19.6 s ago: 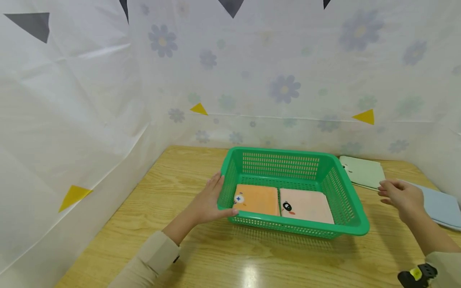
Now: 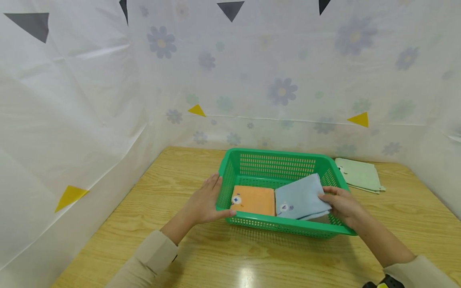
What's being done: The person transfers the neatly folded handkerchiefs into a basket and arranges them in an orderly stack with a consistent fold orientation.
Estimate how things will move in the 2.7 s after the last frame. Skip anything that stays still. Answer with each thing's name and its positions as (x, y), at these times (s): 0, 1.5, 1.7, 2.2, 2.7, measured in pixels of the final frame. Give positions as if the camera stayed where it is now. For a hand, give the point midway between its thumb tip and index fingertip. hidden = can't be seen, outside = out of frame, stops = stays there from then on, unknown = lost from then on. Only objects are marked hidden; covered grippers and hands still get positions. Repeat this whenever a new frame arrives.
right hand: (319, 192) (340, 181) (343, 179) (349, 178) (359, 177)

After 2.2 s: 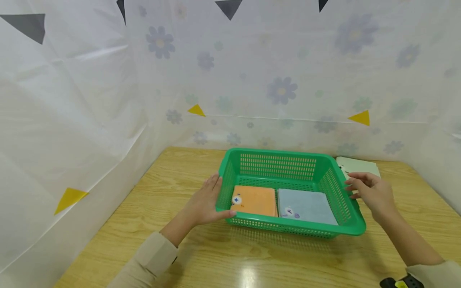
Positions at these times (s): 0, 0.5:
right hand: (350, 177) (361, 176)

